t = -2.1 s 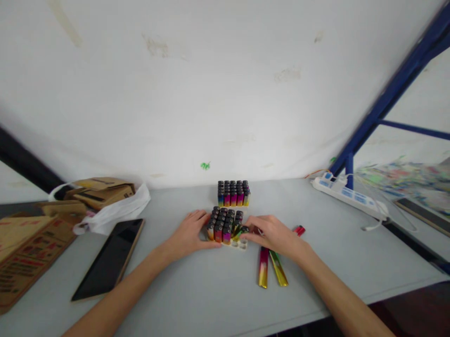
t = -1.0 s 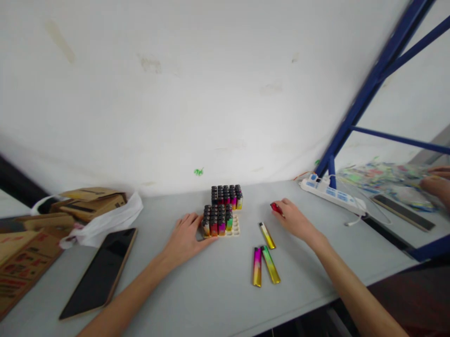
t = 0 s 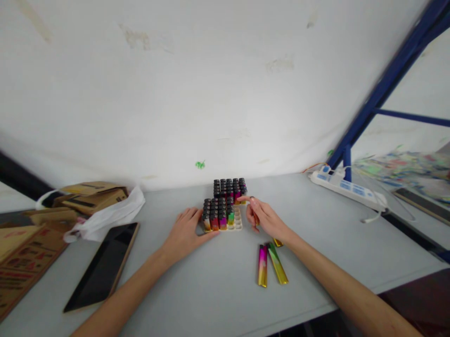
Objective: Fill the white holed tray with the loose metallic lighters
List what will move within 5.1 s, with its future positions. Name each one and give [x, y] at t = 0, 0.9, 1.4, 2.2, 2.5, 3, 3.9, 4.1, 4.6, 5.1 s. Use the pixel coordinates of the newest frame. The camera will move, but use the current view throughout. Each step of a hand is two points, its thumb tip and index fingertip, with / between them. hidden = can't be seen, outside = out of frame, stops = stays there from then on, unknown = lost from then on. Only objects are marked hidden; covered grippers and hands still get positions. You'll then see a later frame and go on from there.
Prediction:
red and gold metallic lighter: [254, 215] [254, 215] [253, 214] [243, 214] [236, 224] [228, 221] [225, 228] stops
magenta and gold metallic lighter: [262, 266] [262, 266] [262, 266] [262, 266] [262, 266] [262, 266] [262, 266] [264, 254] [255, 215] [254, 217]
green and gold metallic lighter: [277, 264] [277, 264] [277, 264] [277, 264] [277, 264] [277, 264] [270, 245] [269, 241] [260, 218] [258, 213]
silver and gold metallic lighter: [276, 242] [276, 242] [276, 242] [276, 242] [276, 242] [276, 242] [276, 242] [267, 222] [260, 210] [264, 213]
right hand: [248, 199]/[236, 203] [249, 206]/[255, 219] [248, 207]/[253, 218] [241, 211]/[240, 218] [237, 221]/[233, 217] [232, 222]/[236, 223] [253, 268]/[256, 224] [251, 259]/[251, 227] [252, 221]/[247, 206] [256, 221]/[256, 207]

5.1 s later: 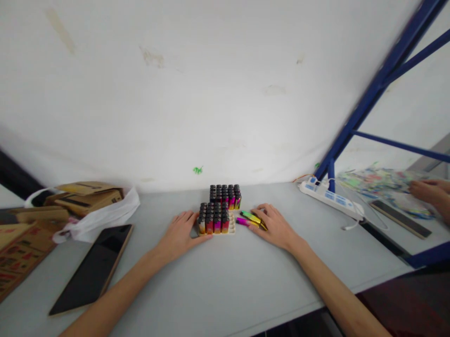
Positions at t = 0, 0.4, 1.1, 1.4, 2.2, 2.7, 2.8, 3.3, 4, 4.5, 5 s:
magenta and gold metallic lighter: [247, 223] [245, 223] [239, 206] [242, 208] [244, 216] [242, 217] [242, 214] [235, 213] [232, 216] stops
green and gold metallic lighter: [252, 218] [246, 216] [246, 216] [246, 216] [246, 216] [246, 216] [246, 216] [246, 216] [246, 216] [247, 210] [246, 211]
left hand: [211, 233]/[203, 221] [209, 237]/[200, 226] [208, 244]/[199, 230] [207, 243]/[200, 228] [207, 244]/[202, 225] stops
right hand: [249, 226]/[249, 213] [245, 228]/[243, 222] [237, 202]/[234, 209] [241, 200]/[237, 211] [241, 212]/[244, 221] [239, 212]/[242, 223] [239, 206]/[239, 220] [235, 211]/[236, 210] [244, 211]/[242, 206] [242, 212]/[240, 210] [244, 205]/[238, 207]

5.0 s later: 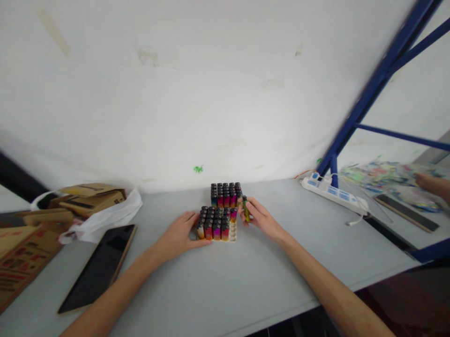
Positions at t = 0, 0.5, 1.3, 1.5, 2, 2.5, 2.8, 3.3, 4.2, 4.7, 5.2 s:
green and gold metallic lighter: [246, 210] [248, 214] [250, 212] [247, 213] [244, 210] [235, 219] stops
silver and gold metallic lighter: [265, 220] [265, 220] [265, 220] [265, 220] hidden hidden hidden [268, 221] [251, 212] [249, 213] [247, 214]
right hand: [245, 203]/[238, 205] [245, 207]/[248, 217] [247, 208]/[249, 216] [243, 208]/[246, 217] [241, 209]/[239, 208] [237, 220]/[234, 216] [231, 225]/[235, 221] [258, 214]/[261, 214] [248, 201]/[239, 207] [248, 208]/[251, 219] [245, 212]/[249, 219]

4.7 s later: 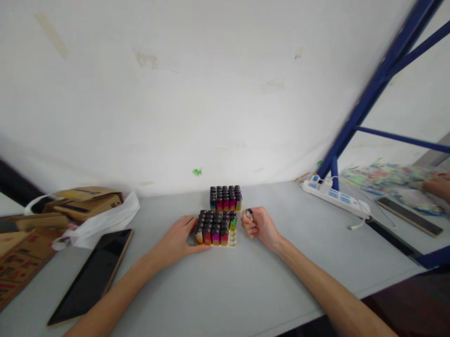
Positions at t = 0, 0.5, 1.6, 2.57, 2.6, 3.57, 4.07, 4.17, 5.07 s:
white holed tray of lighters: [216, 231] [216, 231] [216, 231] [217, 233] [217, 233] [228, 218] [227, 224] stops
silver and gold metallic lighter: [250, 216] [247, 217] [245, 219] [234, 229] [234, 229] hidden hidden hidden hidden
left hand: [209, 246]/[204, 228] [209, 247]/[204, 226] [210, 247]/[204, 228] [211, 248]/[202, 231] [212, 247]/[203, 232] [216, 196]/[217, 191] [213, 199]/[216, 196] unknown
right hand: [248, 212]/[252, 223] [246, 215]/[249, 223] [240, 221]/[240, 225] [241, 225]/[253, 237] [244, 220]/[255, 235] unknown

